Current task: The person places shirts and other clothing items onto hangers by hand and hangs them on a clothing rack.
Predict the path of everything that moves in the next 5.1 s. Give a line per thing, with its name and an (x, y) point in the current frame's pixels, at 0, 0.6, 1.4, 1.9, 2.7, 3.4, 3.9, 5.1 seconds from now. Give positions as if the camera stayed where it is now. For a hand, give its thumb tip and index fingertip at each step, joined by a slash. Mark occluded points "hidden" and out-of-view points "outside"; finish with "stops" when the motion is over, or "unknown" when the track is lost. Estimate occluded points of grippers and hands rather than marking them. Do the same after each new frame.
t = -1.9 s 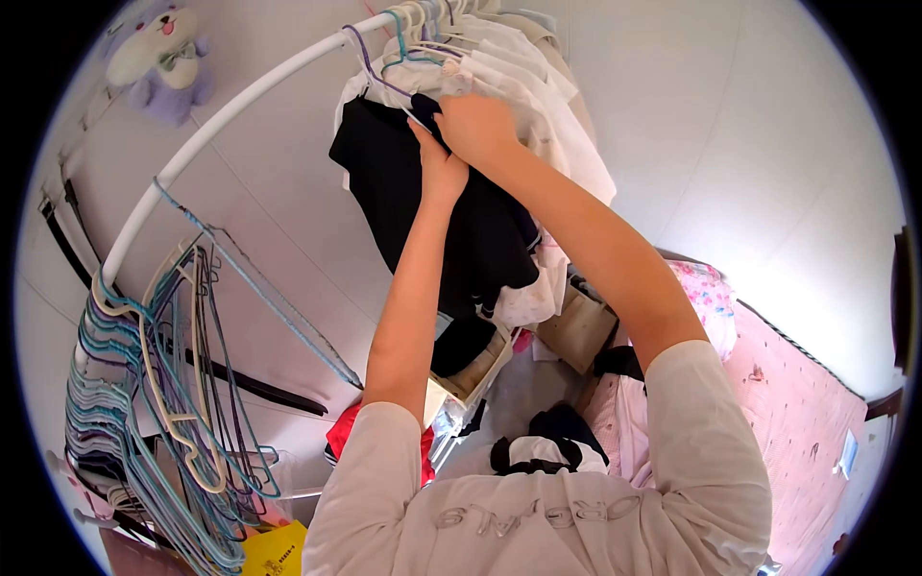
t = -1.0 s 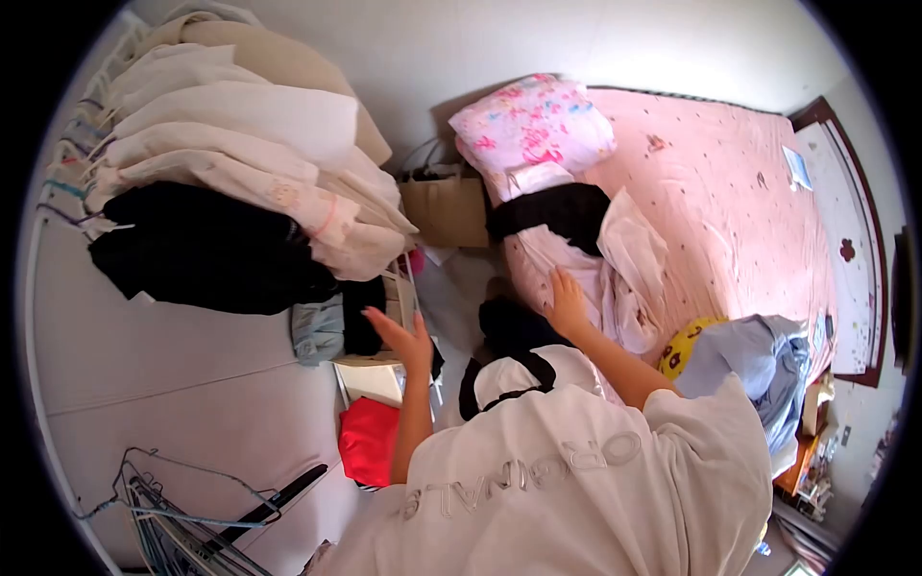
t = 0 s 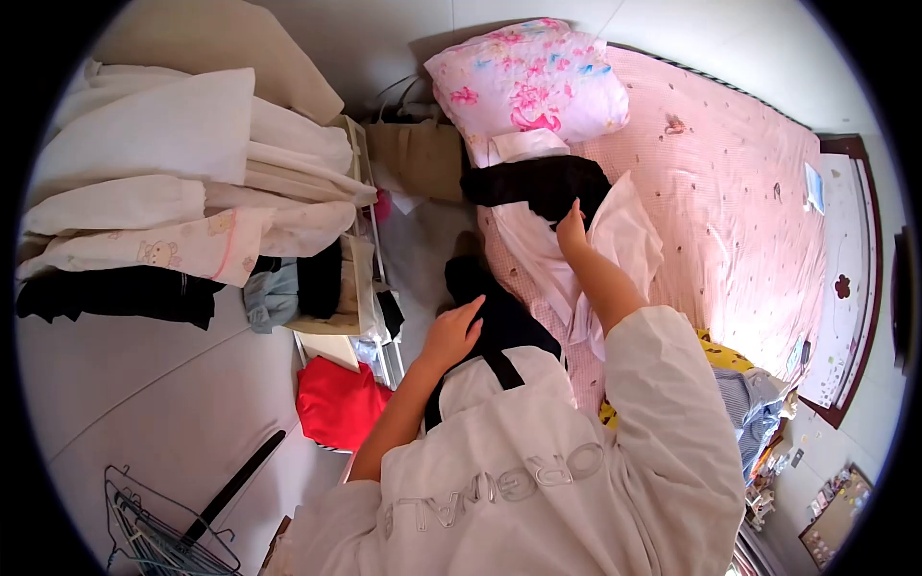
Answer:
sheer black top: (545, 184) (527, 442) (405, 429) outside (379, 559) (403, 553) (368, 510) (392, 565)
left hand: (480, 323)/(482, 298) (492, 328)/(478, 286) (335, 348)/(354, 335) (415, 412)/(381, 368) (393, 450)/(379, 413) (392, 397)/(397, 393) (328, 403)/(315, 407) (410, 393)/(430, 392)
right hand: (567, 227)/(573, 221) (497, 345)/(502, 334) (490, 294)/(482, 277) (412, 469)/(391, 437) (360, 480)/(366, 456) (423, 393)/(416, 361) (413, 388)/(397, 374) (415, 445)/(392, 413)

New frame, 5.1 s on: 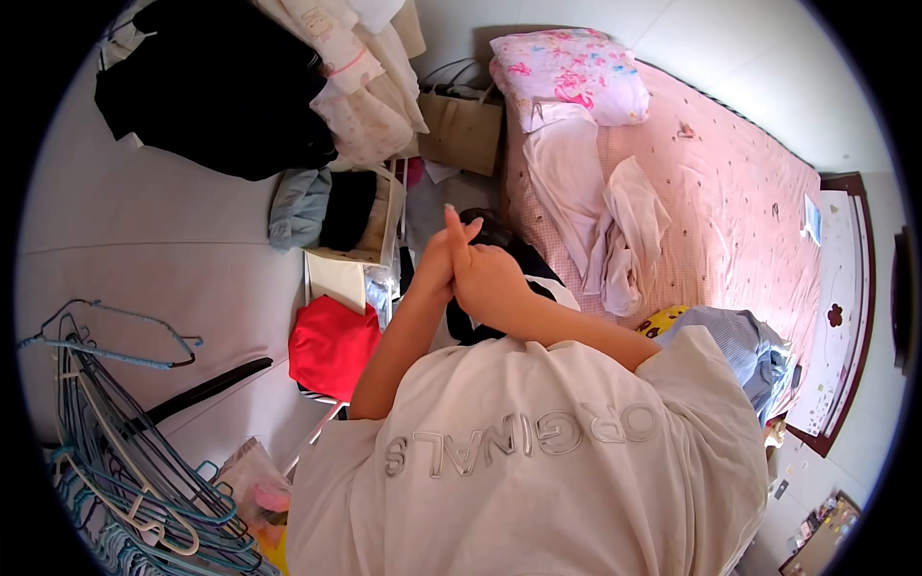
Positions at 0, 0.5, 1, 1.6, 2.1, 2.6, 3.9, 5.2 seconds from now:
sheer black top: (487, 233) (461, 249) (458, 235) (447, 216) (485, 183) (532, 229) (513, 180) (528, 154)
left hand: (469, 218)/(483, 233) (455, 206)/(452, 221) (459, 209)/(447, 221) (396, 156)/(388, 177) (341, 171)/(333, 190) (520, 180)/(512, 177) (399, 184)/(361, 162) (541, 252)/(532, 248)
right hand: (460, 280)/(455, 217) (471, 228)/(480, 222) (463, 235)/(461, 238) (503, 219)/(499, 231) (636, 175)/(629, 176) (549, 180)/(549, 163) (608, 77)/(614, 67) (540, 53)/(537, 47)

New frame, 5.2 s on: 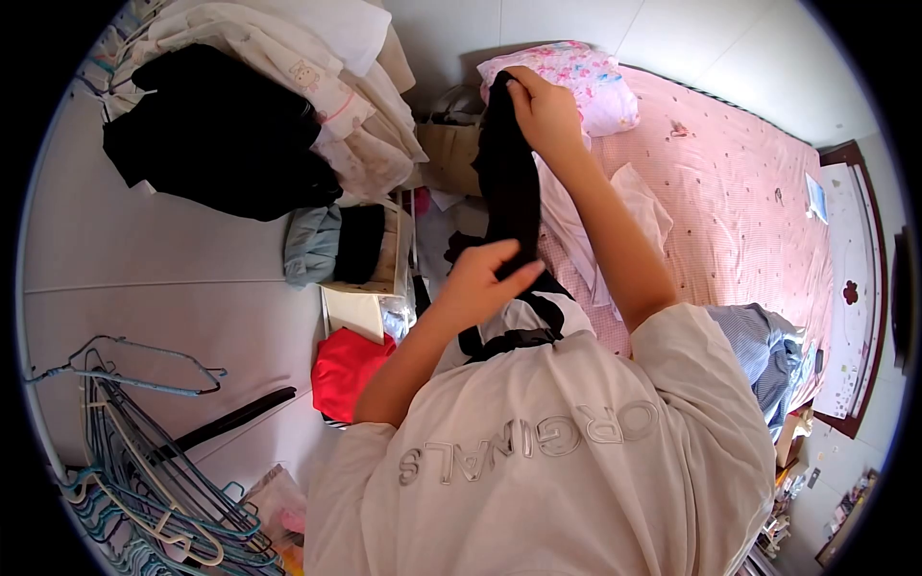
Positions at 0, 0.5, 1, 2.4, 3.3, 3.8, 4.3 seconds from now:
sheer black top: (509, 180) (512, 180) (522, 177) (356, 218) (393, 218) (601, 191) (658, 136)
left hand: (531, 271)/(524, 268) (470, 164)/(442, 107) (453, 116)/(447, 84) (291, 248)/(285, 234) (313, 255)/(301, 220) (421, 236)/(425, 233) (564, 100)/(561, 103)
right hand: (509, 81)/(506, 75) (515, 95)/(493, 93) (533, 111)/(537, 95) (528, 131)/(537, 124) (605, 190)/(589, 166) (741, 280)/(726, 265) (706, 180)/(708, 181)

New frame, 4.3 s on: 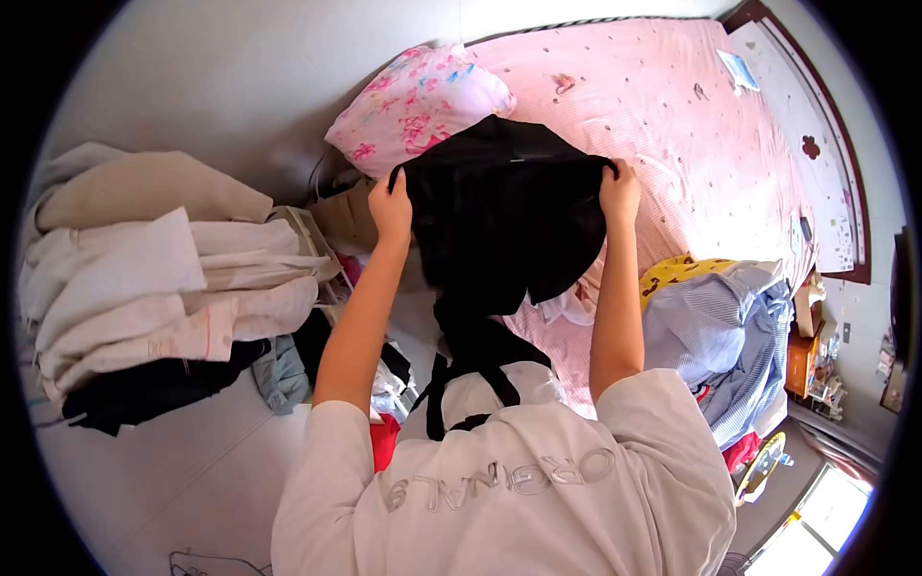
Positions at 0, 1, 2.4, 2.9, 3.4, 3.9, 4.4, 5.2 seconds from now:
sheer black top: (504, 209) (478, 231) stops
teal wire hanger: hidden hidden outside outside outside (323, 496) (428, 308) (482, 227)
left hand: (401, 170)/(402, 169) (402, 335)/(397, 322) outside outside outside (292, 495)/(281, 487) (397, 393)/(354, 331) (423, 271)/(413, 215)
right hand: (607, 165)/(611, 161) (436, 337)/(426, 311) outside outside outside (493, 370)/(500, 374) (547, 229)/(559, 228) (576, 231)/(582, 235)

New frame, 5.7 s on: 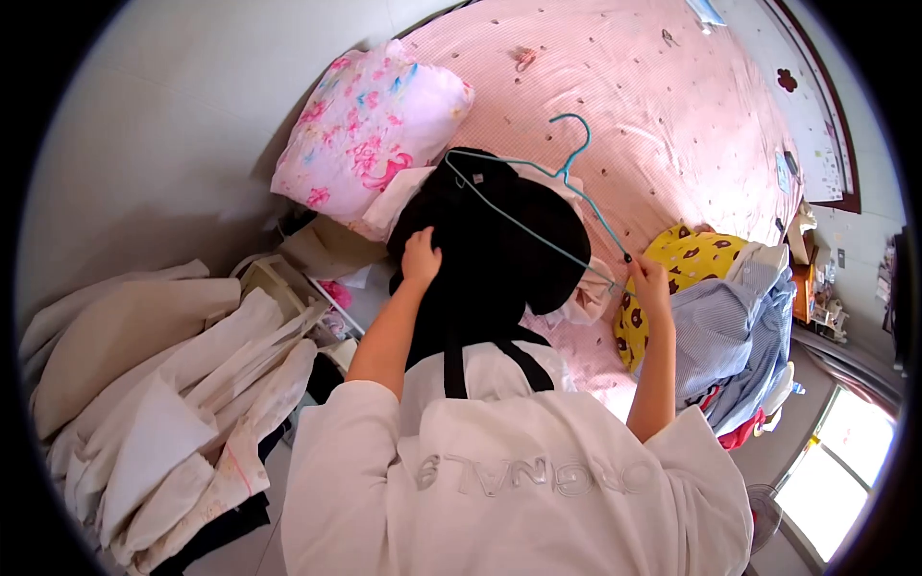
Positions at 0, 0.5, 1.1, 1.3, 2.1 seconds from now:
sheer black top: (490, 238) (497, 229) (475, 238) (480, 249) (450, 283)
teal wire hanger: (547, 209) (562, 194) (524, 250) (502, 261) (519, 282)
left hand: (436, 250)/(431, 226) (388, 192)/(393, 190) (360, 211)/(363, 210) (372, 224)/(375, 218) (281, 267)/(300, 255)
right hand: (630, 260)/(629, 261) (628, 261)/(620, 267) (614, 287)/(607, 296) (595, 281)/(590, 289) (630, 287)/(622, 297)

